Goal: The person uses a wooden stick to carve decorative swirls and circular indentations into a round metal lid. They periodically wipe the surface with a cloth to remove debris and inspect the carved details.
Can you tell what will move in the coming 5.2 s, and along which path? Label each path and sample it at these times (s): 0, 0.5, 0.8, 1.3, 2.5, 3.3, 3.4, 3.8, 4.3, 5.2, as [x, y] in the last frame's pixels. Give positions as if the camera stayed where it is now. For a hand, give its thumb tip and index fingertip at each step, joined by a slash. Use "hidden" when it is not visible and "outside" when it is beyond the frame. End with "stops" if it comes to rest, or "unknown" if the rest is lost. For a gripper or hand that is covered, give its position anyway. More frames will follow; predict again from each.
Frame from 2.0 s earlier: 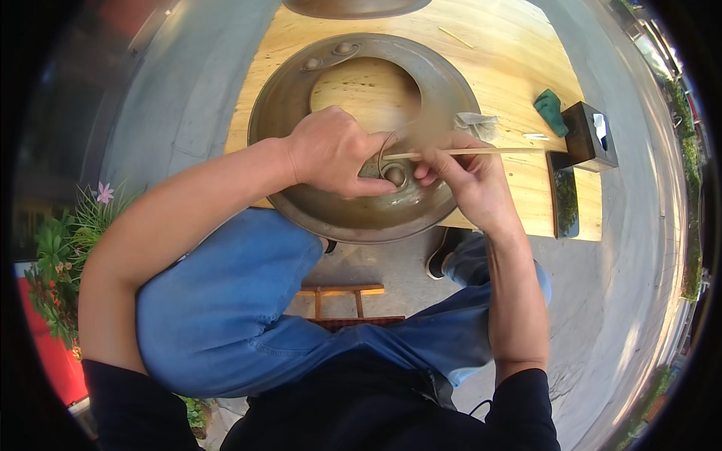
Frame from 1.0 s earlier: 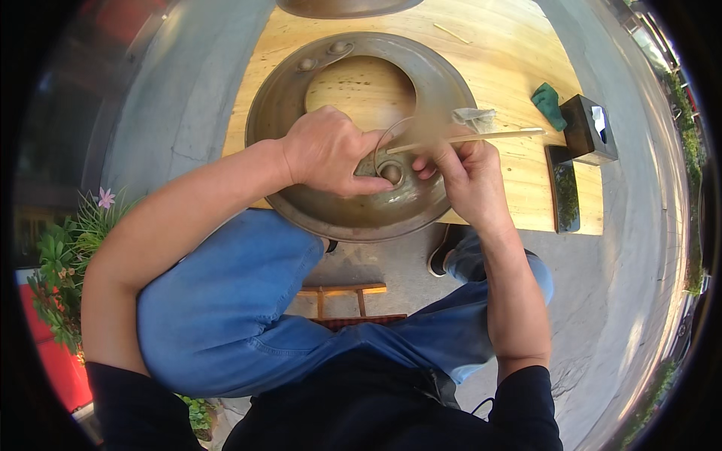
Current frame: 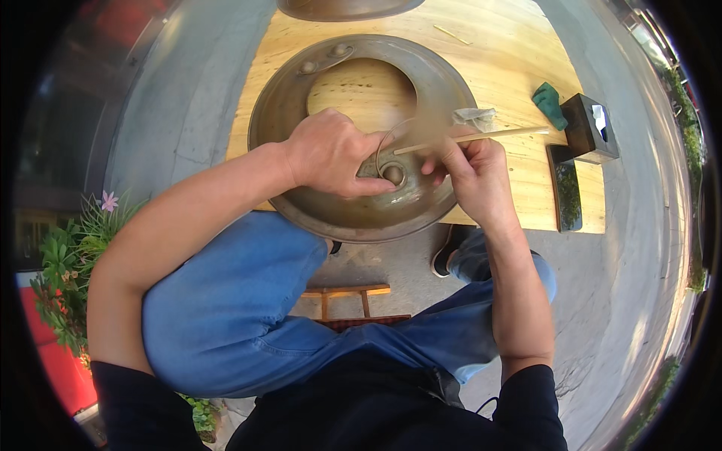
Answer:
long wooden stick: [472, 136] [470, 138] [461, 139] [461, 142] [473, 132] [474, 133] [451, 141] [476, 130] [471, 131] [464, 136]
left hand: [381, 187]/[385, 140] [379, 187]/[385, 140] [378, 186]/[382, 140] [375, 186]/[380, 140] [368, 184]/[373, 137] stops

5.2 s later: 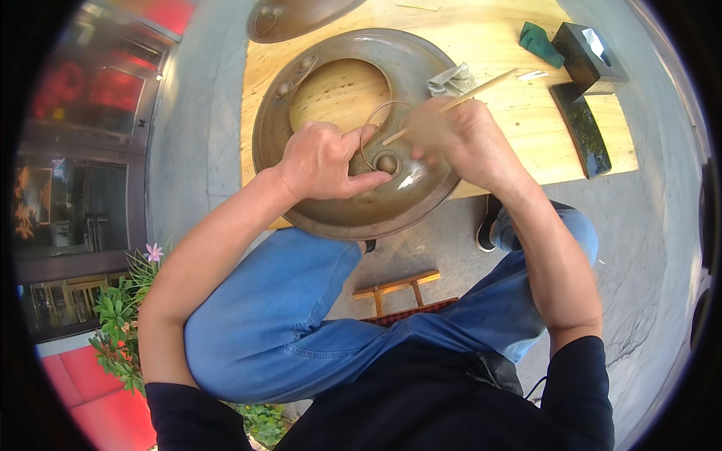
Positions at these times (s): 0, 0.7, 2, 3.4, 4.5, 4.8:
long wooden stick: [450, 105] [457, 97] [452, 96] [470, 89] [451, 97] [452, 98]
right hand: [408, 119]/[408, 138] [419, 108]/[413, 125] [416, 107]/[412, 127] [424, 103]/[422, 125] [410, 104]/[408, 124] [415, 109]/[409, 125]

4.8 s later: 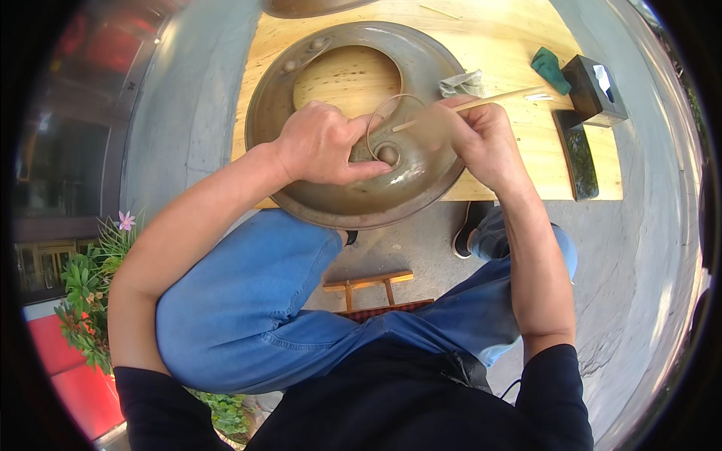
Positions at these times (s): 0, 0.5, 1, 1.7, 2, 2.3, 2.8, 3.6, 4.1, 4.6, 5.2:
long wooden stick: [468, 105] [460, 183] [481, 138] [479, 141] [476, 151] [458, 168] [462, 191] [472, 184] [472, 191] [478, 201] [491, 192]
right hand: [431, 108]/[421, 123] [425, 167]/[418, 153] [500, 122]/[472, 127] [496, 117]/[470, 142] [430, 142]/[421, 138] [413, 144]/[407, 134] [411, 156]/[402, 144] [415, 152]/[408, 142] [420, 155]/[413, 141] [427, 168]/[418, 154] [436, 161]/[426, 147]

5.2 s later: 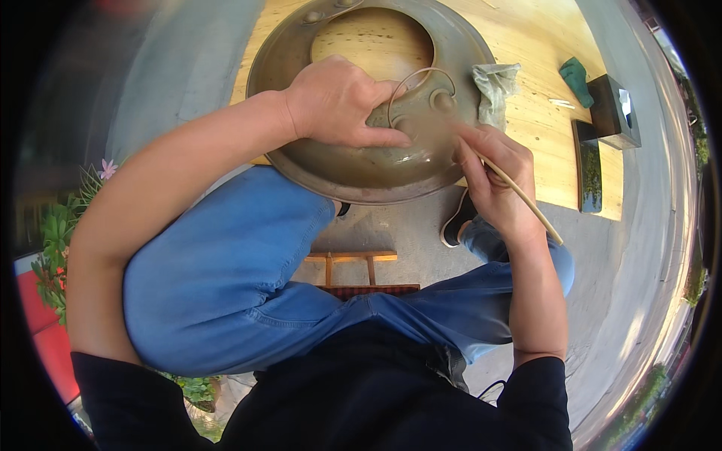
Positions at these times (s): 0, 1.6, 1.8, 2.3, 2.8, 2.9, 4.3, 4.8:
long wooden stick: [509, 180] [518, 153] [501, 151] [520, 152] [519, 149] [535, 124] [531, 118] [524, 105]
right hand: [455, 137]/[447, 121] [455, 128]/[446, 117] [448, 122]/[439, 111] [457, 129]/[450, 120] [460, 123]/[451, 115] [472, 113]/[461, 119] [467, 112]/[461, 121] [474, 104]/[470, 120]

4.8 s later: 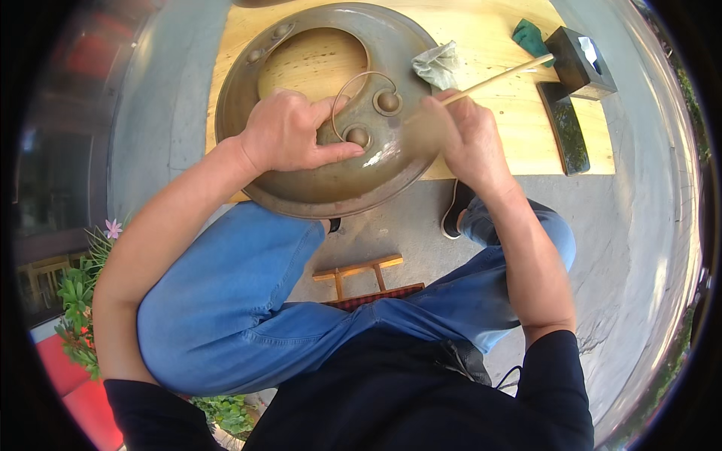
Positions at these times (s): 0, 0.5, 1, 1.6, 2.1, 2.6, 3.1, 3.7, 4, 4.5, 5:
long wooden stick: [476, 87] [446, 168] [453, 155] [448, 157] [463, 115] [444, 115] [469, 98] [473, 99] [473, 98] [463, 96] [435, 123]
left hand: [346, 151]/[337, 103] [354, 148]/[342, 101] [348, 148]/[341, 103] [353, 132]/[345, 105] [354, 133]/[349, 102] [356, 135]/[350, 100] [357, 132]/[344, 106] [354, 131]/[347, 102] [355, 132]/[347, 103] [351, 134]/[343, 100] [349, 133]/[341, 99]
right hand: [425, 99]/[427, 116] [397, 140]/[403, 143] [391, 142]/[395, 146] [388, 142]/[391, 145] [393, 125]/[399, 145] [388, 132]/[394, 156] [404, 114]/[406, 146] [405, 116]/[405, 141] [404, 115]/[408, 140] [408, 113]/[410, 136] [384, 133]/[390, 153]

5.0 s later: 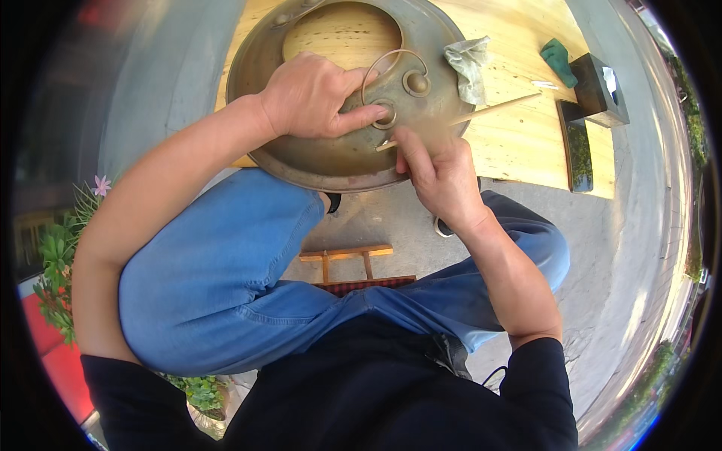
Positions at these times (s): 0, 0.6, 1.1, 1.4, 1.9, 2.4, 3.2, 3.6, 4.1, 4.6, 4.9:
long wooden stick: [461, 118] [467, 117] [484, 105] [459, 116] [514, 108] [462, 122] [487, 140] [479, 141] [490, 149] [481, 160] [487, 147]
left hand: [372, 113]/[368, 77] [371, 113]/[368, 78] [372, 112]/[367, 78] [372, 113]/[369, 78] [374, 113]/[369, 79] [381, 117]/[369, 85] [373, 100]/[367, 86] [372, 121]/[369, 79] [379, 131]/[368, 81] [375, 136]/[371, 79] [374, 135]/[372, 78]
right hand: [410, 119]/[411, 140] [413, 119]/[412, 137] [421, 111]/[420, 134] [404, 126]/[403, 139] [433, 109]/[428, 126] [437, 124]/[422, 129] [432, 126]/[422, 118] [421, 119]/[411, 112] [429, 128]/[419, 122] [419, 132]/[414, 124] [419, 126]/[413, 118]

